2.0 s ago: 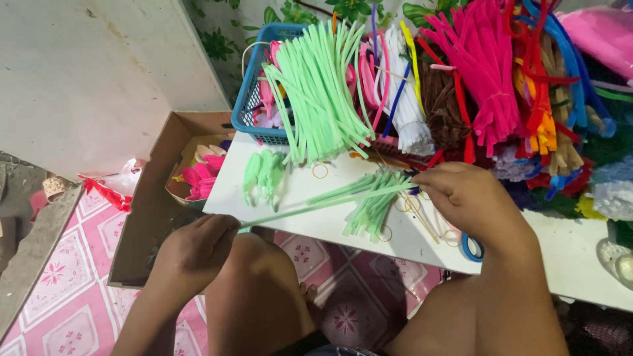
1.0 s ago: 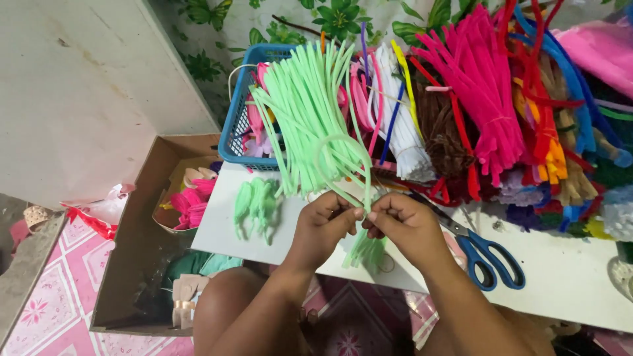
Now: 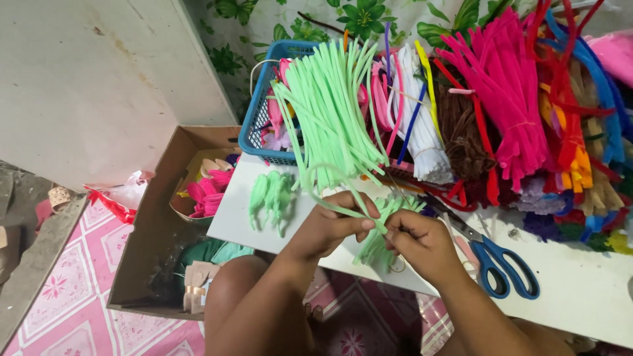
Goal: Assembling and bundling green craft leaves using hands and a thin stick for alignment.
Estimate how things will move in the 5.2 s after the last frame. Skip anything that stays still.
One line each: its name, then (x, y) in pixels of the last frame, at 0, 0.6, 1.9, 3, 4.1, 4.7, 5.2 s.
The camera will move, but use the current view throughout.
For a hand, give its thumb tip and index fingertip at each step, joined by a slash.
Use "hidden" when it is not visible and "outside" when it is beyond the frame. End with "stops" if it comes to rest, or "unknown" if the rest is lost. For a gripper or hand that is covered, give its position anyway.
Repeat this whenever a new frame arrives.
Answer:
light green pipe cleaner leaf piece: (336, 198) (350, 202) (331, 190) (342, 203) (349, 209) (371, 216) (376, 221)
short light green pipe cleaner piece: hidden hidden hidden (385, 191) (367, 207) (377, 216) (380, 222)
left hand: (372, 225)/(373, 214) (315, 181)/(325, 173) (317, 175)/(325, 173) (340, 187)/(345, 188) (339, 189)/(345, 186) (365, 204)/(368, 200) (373, 210)/(373, 206)
right hand: (389, 234)/(388, 239) (394, 237)/(390, 240) (378, 216)/(375, 207) (417, 208)/(410, 197) (391, 239)/(386, 233) (383, 230)/(384, 222) (385, 227)/(386, 225)

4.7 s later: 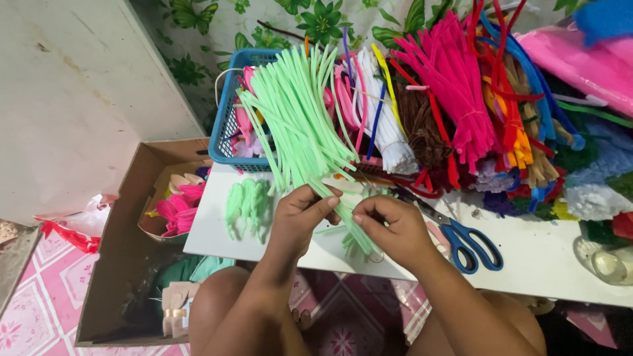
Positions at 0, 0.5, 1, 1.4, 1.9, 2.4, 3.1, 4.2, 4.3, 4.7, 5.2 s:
light green pipe cleaner leaf piece: (342, 212) (347, 216) (345, 210) (347, 212) (359, 226) (370, 231) (359, 199) (356, 215) (354, 217) (363, 232) (277, 184)
left hand: (336, 202)/(338, 197) (343, 206)/(343, 202) (341, 201)/(340, 202) (342, 202)/(339, 203) (355, 220)/(353, 220) (362, 228)/(349, 234) (358, 193)/(359, 198) (369, 211)/(374, 225) (368, 211)/(374, 223) (370, 242)/(353, 254) (289, 188)/(293, 188)
right hand: (355, 224)/(355, 217) (356, 221)/(357, 218) (355, 218)/(350, 217) (355, 222)/(351, 223) (373, 241)/(375, 249) (382, 239)/(382, 240) (363, 205)/(363, 209) (348, 239)/(347, 255) (357, 242)/(356, 249) (370, 230)/(365, 233) (323, 137)/(312, 135)

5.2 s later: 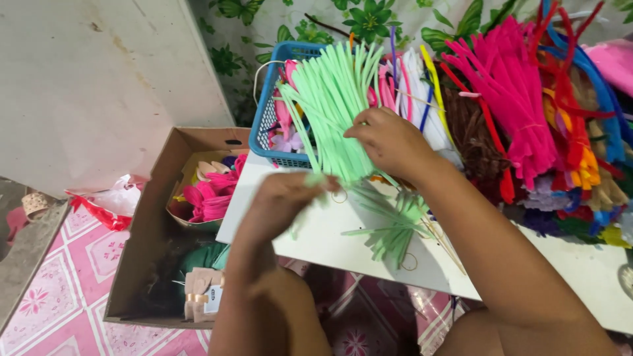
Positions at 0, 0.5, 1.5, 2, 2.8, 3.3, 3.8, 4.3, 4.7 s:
light green pipe cleaner leaf piece: (316, 182) (265, 154) (352, 186) (371, 197) (372, 201) (378, 203) (371, 197) (305, 164) (390, 218)
long light green pipe cleaner: hidden hidden (616, 173) (404, 229) (405, 230) (403, 229) (391, 218) (354, 186) (426, 252)
left hand: (329, 187)/(332, 188) (282, 150)/(289, 151) (360, 192)/(372, 186) (371, 211)/(373, 215) (381, 205)/(390, 199) (386, 205)/(395, 202) (382, 202)/(385, 210) (313, 167)/(322, 165) (393, 225)/(387, 223)
right hand: (362, 138)/(351, 134) (313, 155)/(310, 148) (550, 213)/(560, 173) (401, 236)/(403, 237) (403, 238)/(402, 248) (403, 239)/(406, 249) (399, 238)/(400, 223) (461, 226)/(454, 211) (509, 200)/(489, 192)

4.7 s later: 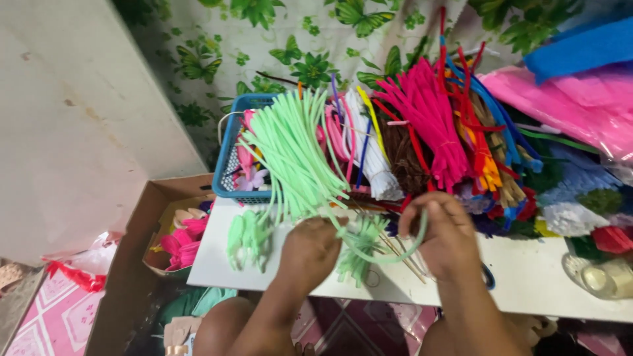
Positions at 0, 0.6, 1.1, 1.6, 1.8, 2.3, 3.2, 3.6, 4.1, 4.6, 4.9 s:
light green pipe cleaner leaf piece: (341, 233) (363, 253) (367, 253) (369, 262) (370, 273) (366, 279) (357, 299) (355, 300) (362, 297) stops
long light green pipe cleaner: (376, 259) (372, 265) (375, 266) (386, 218) (387, 216) (375, 270) hidden hidden (381, 272) (400, 287) (388, 284)
left hand: (345, 239)/(340, 238) (360, 257)/(353, 255) (362, 258)/(359, 255) (365, 268)/(350, 276) (374, 273)/(356, 291) (367, 287)/(354, 298) (370, 280)/(363, 289) (372, 280)/(367, 286) (378, 277)/(378, 283) (381, 279)/(372, 289) (380, 281)/(361, 292)
right hand: (434, 202)/(419, 198) (369, 231)/(356, 217) (370, 230)/(356, 217) (403, 185)/(389, 182) (405, 169)/(392, 159) (382, 274)/(382, 271) (378, 279)/(390, 276) (382, 277)/(385, 274) (391, 282)/(398, 284) (400, 281)/(386, 271) (391, 282)/(384, 273)

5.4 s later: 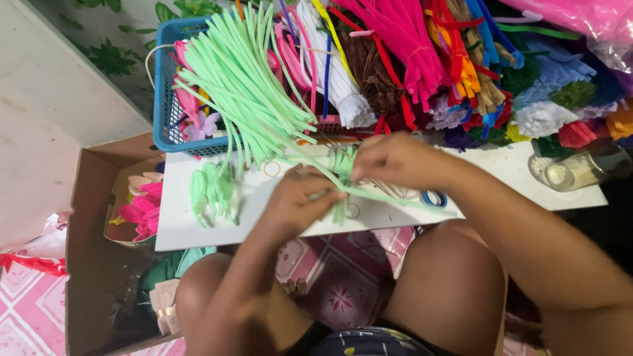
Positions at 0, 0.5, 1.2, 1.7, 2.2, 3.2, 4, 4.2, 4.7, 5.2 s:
light green pipe cleaner leaf piece: (339, 206) (312, 179) (326, 187) (327, 190) (321, 188) (316, 212) (320, 201) (321, 201) (317, 194) (318, 192)
long light green pipe cleaner: (348, 189) (312, 149) (326, 157) (326, 161) (314, 158) (309, 171) (312, 168) (311, 165) (306, 162) (304, 161)
thin wooden stick: hidden (366, 147) (308, 161) (312, 170) (320, 159) (335, 191) (311, 176) (315, 172) (312, 168) (306, 168)
left hand: (337, 198)/(334, 197) (300, 161)/(300, 163) (322, 170)/(318, 172) (321, 172)/(318, 176) (312, 164)/(310, 174) (315, 182)/(307, 189) (317, 175)/(312, 181) (311, 172)/(308, 177) (305, 170)/(304, 175) (302, 168)/(302, 174)
right hand: (362, 174)/(365, 177) (409, 190)/(407, 192) (358, 165)/(347, 159) (350, 161)/(337, 154) (336, 178)/(327, 171) (338, 169)/(336, 166) (359, 183)/(357, 183) (338, 191)/(335, 193) (343, 191)/(335, 193) (349, 186)/(343, 192)

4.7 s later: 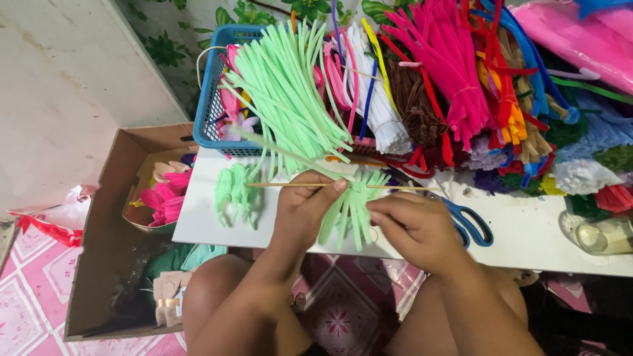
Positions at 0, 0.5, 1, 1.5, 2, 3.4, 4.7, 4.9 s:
light green pipe cleaner leaf piece: (348, 213) (350, 211) (348, 213) (347, 221) (343, 227) (360, 203) (385, 214) (391, 238)
long light green pipe cleaner: (342, 179) (341, 177) (342, 181) (345, 185) (352, 196) hidden hidden hidden
thin wooden stick: (346, 186) (341, 184) (341, 187) (347, 193) (352, 204) hidden hidden hidden
left hand: (340, 186)/(337, 191) (337, 184)/(336, 190) (339, 186)/(338, 193) (343, 193)/(340, 201) (341, 200)/(337, 206) (352, 195)/(351, 194) (372, 205)/(377, 201) (374, 213)/(378, 216)
right hand: (376, 215)/(367, 215) (382, 210)/(374, 214) (381, 207)/(380, 210) (381, 203)/(380, 206) (378, 206)/(378, 209) (369, 208)/(363, 201) (395, 199)/(392, 200) (397, 209)/(395, 218)

